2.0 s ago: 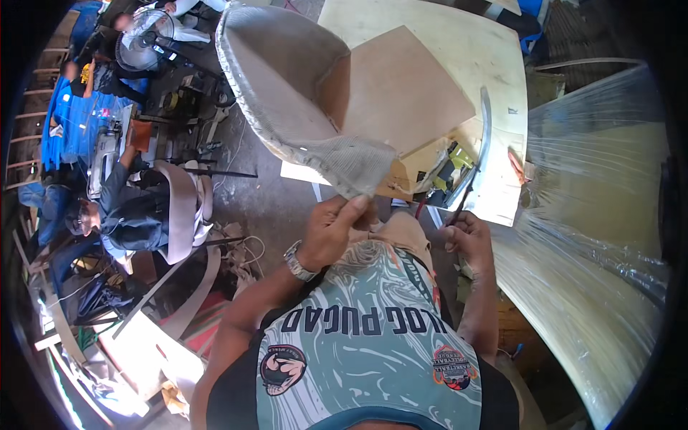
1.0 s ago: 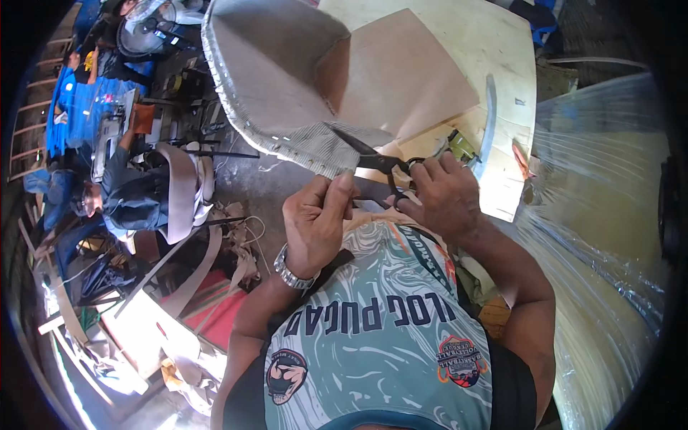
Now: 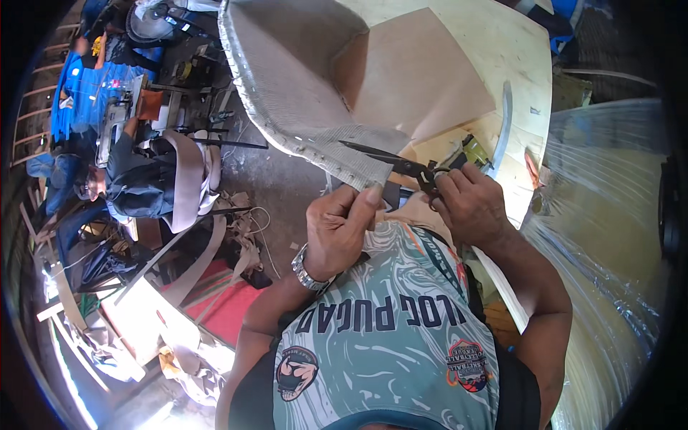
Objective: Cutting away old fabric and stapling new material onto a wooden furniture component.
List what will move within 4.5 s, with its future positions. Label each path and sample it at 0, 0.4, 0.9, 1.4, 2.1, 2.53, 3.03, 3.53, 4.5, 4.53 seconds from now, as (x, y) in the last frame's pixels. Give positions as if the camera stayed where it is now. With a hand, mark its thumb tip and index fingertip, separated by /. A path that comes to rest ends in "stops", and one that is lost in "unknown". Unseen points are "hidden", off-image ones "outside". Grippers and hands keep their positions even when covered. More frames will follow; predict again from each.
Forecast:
wooden chair shell with grey upholstered back: (346, 81) (344, 82) (349, 78) (355, 75) (350, 77) (339, 67) stops
large black scissors: (403, 166) (404, 173) (371, 142) (358, 151) (335, 174) (302, 168) (292, 161) (282, 155) (253, 116) (255, 116)
grey fabric offcut with long stapled edge strip: (349, 168) (342, 163) (309, 141) (308, 152) (263, 152) (248, 146) (240, 136) (215, 131) (222, 124) (221, 126)
left hand: (372, 189)/(375, 212) (376, 189)/(380, 209) (385, 148)/(390, 183) (353, 205)/(342, 221) (272, 253)/(275, 246) (240, 258)/(240, 248) (209, 258)/(210, 238) (175, 247)/(187, 231) (183, 265)/(188, 250) (179, 263)/(185, 249)
right hand: (434, 207)/(443, 191) (424, 204)/(432, 186) (415, 193)/(424, 171) (392, 207)/(404, 187) (350, 240)/(354, 230) (308, 233)/(318, 223) (285, 225)/(292, 217) (272, 206)/(277, 200) (245, 161)/(257, 154) (247, 163)/(258, 157)

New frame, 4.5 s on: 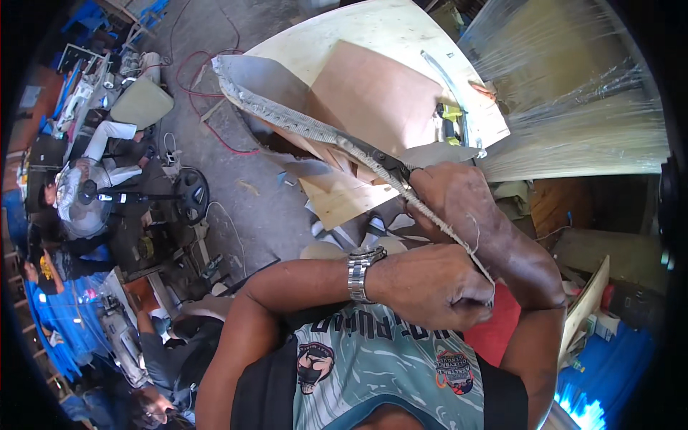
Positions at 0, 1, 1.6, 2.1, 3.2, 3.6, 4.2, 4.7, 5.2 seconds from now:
large black scissors: (387, 161) (388, 165) (389, 159) (376, 153) (355, 143) (342, 139) (322, 129) (303, 121) (298, 118)
grey fabric offcut with long stapled edge strip: (387, 177) (354, 148) (353, 149) (352, 149) (320, 146) (306, 146) (289, 137) (274, 137) (267, 140)
left hand: (474, 316)/(457, 307) (356, 186)/(342, 161) (367, 177)/(355, 172) (361, 182)/(358, 179) (341, 228)/(343, 228) (325, 244)/(326, 237) (305, 257)/(304, 249) (276, 269)/(280, 258) (256, 277)/(265, 267)
right hand: (414, 202)/(423, 187) (408, 215)/(420, 197) (418, 209)/(428, 188) (406, 202)/(416, 179) (383, 185)/(388, 168) (368, 180)/(371, 161) (337, 169)/(349, 149) (318, 161)/(336, 147) (312, 160)/(324, 144)

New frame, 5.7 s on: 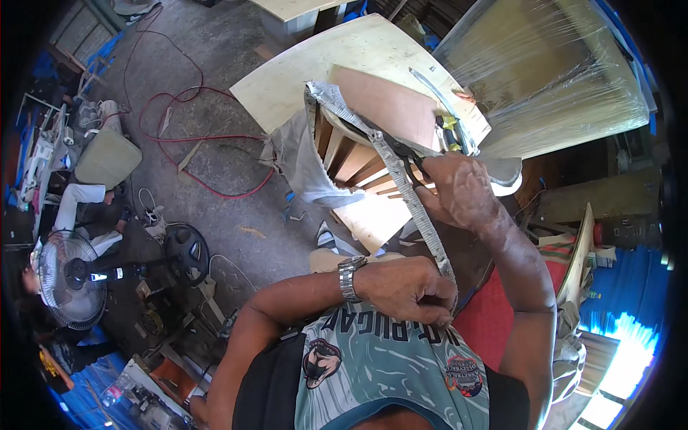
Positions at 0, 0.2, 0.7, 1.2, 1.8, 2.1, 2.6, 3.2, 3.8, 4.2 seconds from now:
large black scissors: (402, 149) (398, 150) (383, 144) (368, 139) (356, 130) (357, 119) (375, 151) (353, 199) (368, 105) (348, 118)
grey fabric offcut with long stapled edge strip: (400, 181) (393, 178) (373, 194) (265, 133) (238, 107) (235, 106) (304, 140) (297, 135) (269, 87) (292, 108)
left hand: (441, 319)/(437, 313) (440, 328)/(432, 318) (384, 353)/(379, 344) (154, 307)/(166, 309) (103, 253)/(110, 260) (103, 240)/(107, 245) (214, 113)/(219, 112) (298, 114)/(283, 111) (336, 39)/(319, 30) (322, 73)/(314, 72)
right hand: (421, 190)/(433, 175) (420, 196)/(432, 182) (400, 188)/(413, 178) (373, 188)/(393, 176) (357, 173)/(377, 172) (363, 163)/(385, 159) (378, 204)/(399, 207) (359, 257)/(366, 250) (389, 148)/(401, 126) (347, 157)/(363, 156)

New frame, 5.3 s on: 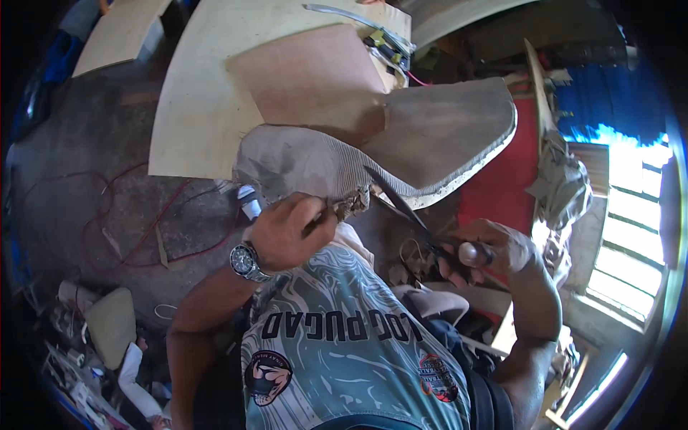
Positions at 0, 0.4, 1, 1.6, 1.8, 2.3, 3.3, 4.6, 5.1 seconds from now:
large black scissors: (414, 220) (408, 203) (423, 212) (412, 197) (419, 207) (413, 209) (400, 197) (366, 180) (319, 157)
grey fabric offcut with long stapled edge strip: (306, 177) (307, 167) (307, 171) (294, 176) (303, 178) (313, 177) (306, 184) (282, 185) (265, 183)
left hand: (322, 225)/(331, 214) (346, 228)/(347, 206) (382, 226)/(360, 198) (365, 241)/(353, 243) (363, 257)/(353, 250) (356, 264)/(353, 256) (340, 264)/(348, 252) (309, 270)/(318, 267) (289, 282)/(308, 269)
right hand: (455, 249)/(446, 268) (424, 234)/(433, 249) (429, 262)/(444, 249) (414, 237)/(449, 240) (424, 250)/(455, 250) (415, 249)/(460, 257) (401, 233)/(449, 235) (357, 202)/(416, 209) (310, 170)/(355, 170)

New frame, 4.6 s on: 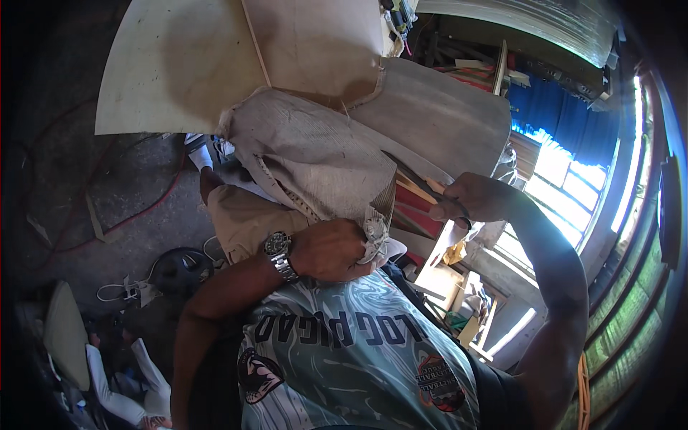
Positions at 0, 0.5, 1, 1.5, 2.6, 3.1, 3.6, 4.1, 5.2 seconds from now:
large black scissors: (424, 186) (375, 148) (361, 138) (351, 139) (306, 122) (313, 124) (308, 117) (298, 121) (302, 198)
grey fabric offcut with long stapled edge strip: (317, 167) (301, 164) (279, 166) (273, 173) (235, 204) (224, 203) (222, 206) (216, 216) (55, 299)
left hand: (373, 267)/(367, 258) (374, 288)/(376, 269) (352, 290)/(341, 273) (315, 287)/(327, 258) (253, 304)/(250, 285) (215, 304)/(213, 284) (224, 309)/(219, 291) (226, 312)/(221, 294) unknown
right hand: (427, 212)/(459, 219) (370, 163)/(411, 172) (363, 148)/(397, 164) (345, 146)/(383, 159) (292, 133)/(321, 131) (297, 118)/(331, 132) (290, 114)/(327, 124) (288, 133)/(314, 127) (300, 218)/(312, 212)

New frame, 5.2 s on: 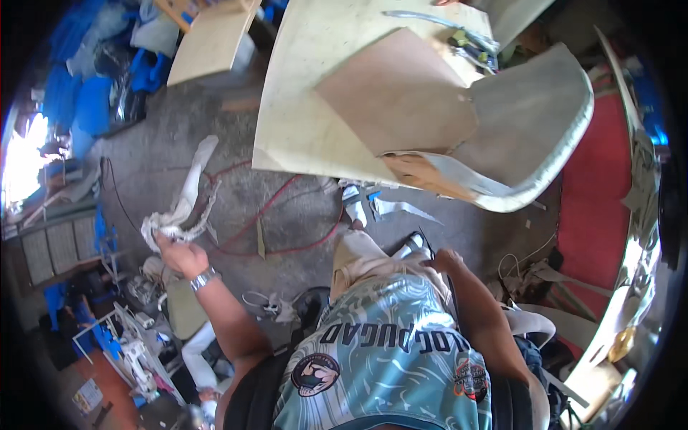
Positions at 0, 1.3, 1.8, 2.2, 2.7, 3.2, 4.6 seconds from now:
wooden chair shell with grey upholstered back: (462, 127) (462, 127) (462, 127) (462, 127) (461, 111) (404, 84) (429, 41)
large black scissors: (427, 245) hidden (467, 270) (510, 256) (549, 220) (557, 164) (536, 68)
grey fabric offcut with long stapled edge strip: (185, 204) outside hidden hidden hidden hidden hidden
left hand: (155, 230)/(156, 218) outside unknown
right hand: (420, 264)/(439, 262) (421, 280)/(423, 289) (454, 270)/(454, 283) (500, 261)/(498, 275) (541, 226)/(539, 241) (556, 180)/(558, 181) (542, 66)/(532, 68)

